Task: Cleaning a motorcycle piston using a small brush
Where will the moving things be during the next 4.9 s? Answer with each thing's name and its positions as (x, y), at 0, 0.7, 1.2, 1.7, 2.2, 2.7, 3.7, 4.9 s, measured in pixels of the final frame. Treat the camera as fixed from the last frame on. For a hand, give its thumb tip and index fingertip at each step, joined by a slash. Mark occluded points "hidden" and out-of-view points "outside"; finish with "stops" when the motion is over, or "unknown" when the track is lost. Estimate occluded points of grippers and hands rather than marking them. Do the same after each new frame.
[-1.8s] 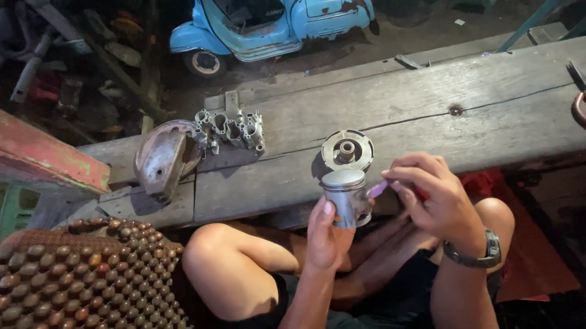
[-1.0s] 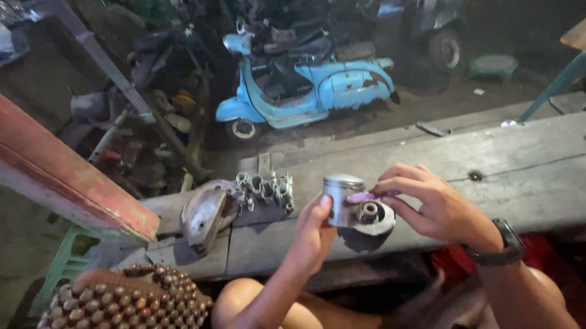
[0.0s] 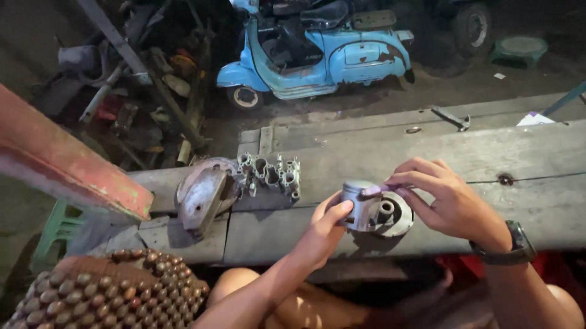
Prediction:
silver metal piston: (360, 205) (358, 215) (364, 226) (366, 243) (356, 248) (359, 255) (364, 248) (360, 241)
small purple brush: (386, 187) (398, 197) (419, 209) (400, 244) (410, 234) (415, 232) (411, 239) (424, 205)
left hand: (347, 205)/(363, 191) (351, 231)/(358, 199) (367, 256)/(360, 198) (370, 265)/(360, 218) (362, 266)/(350, 221) (370, 278)/(345, 235) (369, 264)/(354, 224) (360, 250)/(353, 223)
right hand: (404, 196)/(389, 186) (412, 204)/(401, 191) (435, 216)/(424, 202) (423, 243)/(403, 232) (430, 237)/(413, 224) (432, 236)/(415, 222) (429, 245)/(410, 231) (444, 221)/(435, 201)

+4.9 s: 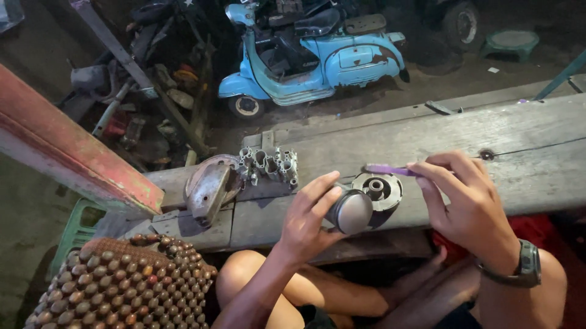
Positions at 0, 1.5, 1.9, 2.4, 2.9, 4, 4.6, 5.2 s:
small purple brush: (403, 171) (383, 196) (377, 203) (382, 207) (390, 205) (398, 189) (381, 209) (391, 192)
left hand: (351, 220)/(340, 191) (352, 214)/(335, 194) (353, 217)/(331, 193) (353, 218)/(334, 191) (349, 219)/(328, 187) stops
right hand: (422, 185)/(412, 166) (402, 203)/(387, 188) (397, 209)/(381, 192) (395, 219)/(376, 202) (404, 216)/(384, 201) (414, 196)/(399, 182) (402, 209)/(384, 199) (403, 200)/(390, 187)

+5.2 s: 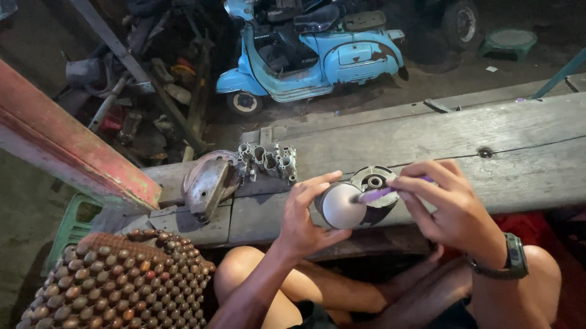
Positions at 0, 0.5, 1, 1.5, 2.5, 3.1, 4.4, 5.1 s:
silver metal piston: (342, 205) (342, 206) (345, 208) (345, 209) (350, 214) (352, 215) (355, 219) (357, 221)
left hand: (352, 222)/(328, 187) (354, 222)/(329, 187) (356, 226)/(333, 189) (357, 227)/(333, 190) (361, 234)/(339, 193) (362, 233)/(342, 195) (366, 241)/(347, 196) (367, 245)/(348, 199)
right hand: (403, 198)/(390, 185) (402, 202)/(387, 190) (403, 206)/(386, 192) (405, 203)/(389, 190) (403, 206)/(384, 194) (404, 197)/(386, 187) (412, 192)/(394, 181) (413, 192)/(393, 181)

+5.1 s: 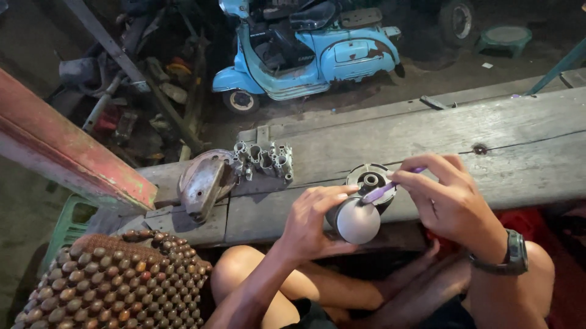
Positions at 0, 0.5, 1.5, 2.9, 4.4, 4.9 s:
small purple brush: (392, 185) (385, 198) (389, 199) (390, 194) (383, 205) (388, 195)
right hand: (411, 190)/(390, 178) (403, 199)/(384, 192) (406, 200)/(385, 192) (408, 196)/(388, 187) (401, 204)/(381, 197) (407, 196)/(386, 188)

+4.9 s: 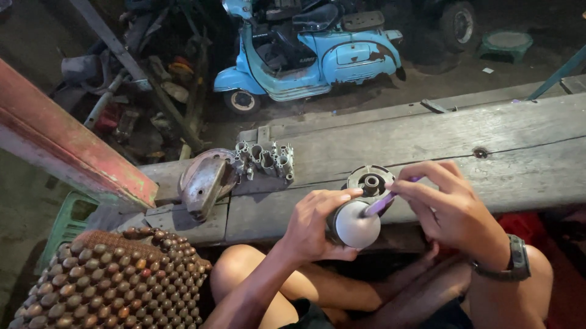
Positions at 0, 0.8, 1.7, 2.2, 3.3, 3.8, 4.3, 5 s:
small purple brush: (390, 196) (391, 197) (388, 203) (386, 204) (385, 209) (391, 196) (384, 210) (389, 207)
right hand: (409, 198)/(389, 190) (410, 201)/(390, 192) (406, 204)/(388, 196) (404, 206)/(385, 197) (402, 207)/(384, 201) (409, 200)/(388, 190) (400, 208)/(383, 203) (405, 208)/(386, 201)

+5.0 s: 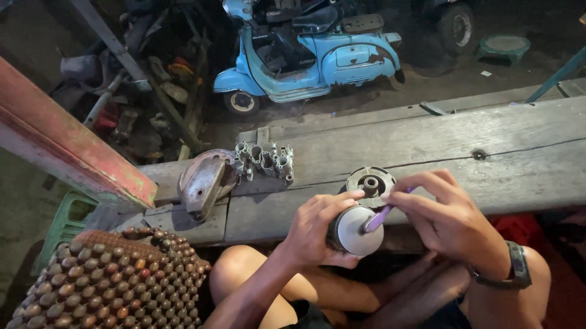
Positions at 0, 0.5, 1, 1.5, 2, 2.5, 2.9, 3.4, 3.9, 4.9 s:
silver metal piston: (356, 230) (356, 223) (360, 230) (365, 246) (366, 247) (358, 244) (352, 245) stops
small purple brush: (389, 207) (393, 200) (398, 209) (400, 212) (390, 213) (390, 232) (390, 235) (385, 242) (387, 238) (399, 237)
left hand: (366, 252)/(352, 202) (365, 247)/(344, 193) (364, 261)/(354, 196) (365, 276)/(365, 206) (366, 276)/(365, 208) (364, 263)/(356, 216) (362, 268)/(349, 219) stops
right hand: (405, 209)/(386, 202) (407, 204)/(389, 194) (411, 212)/(394, 203) (411, 219)/(394, 204) (404, 227)/(388, 211) (399, 241)/(385, 227) (400, 242)/(388, 228) (394, 248)/(382, 234) (399, 240)/(385, 228) (414, 251)/(401, 231)

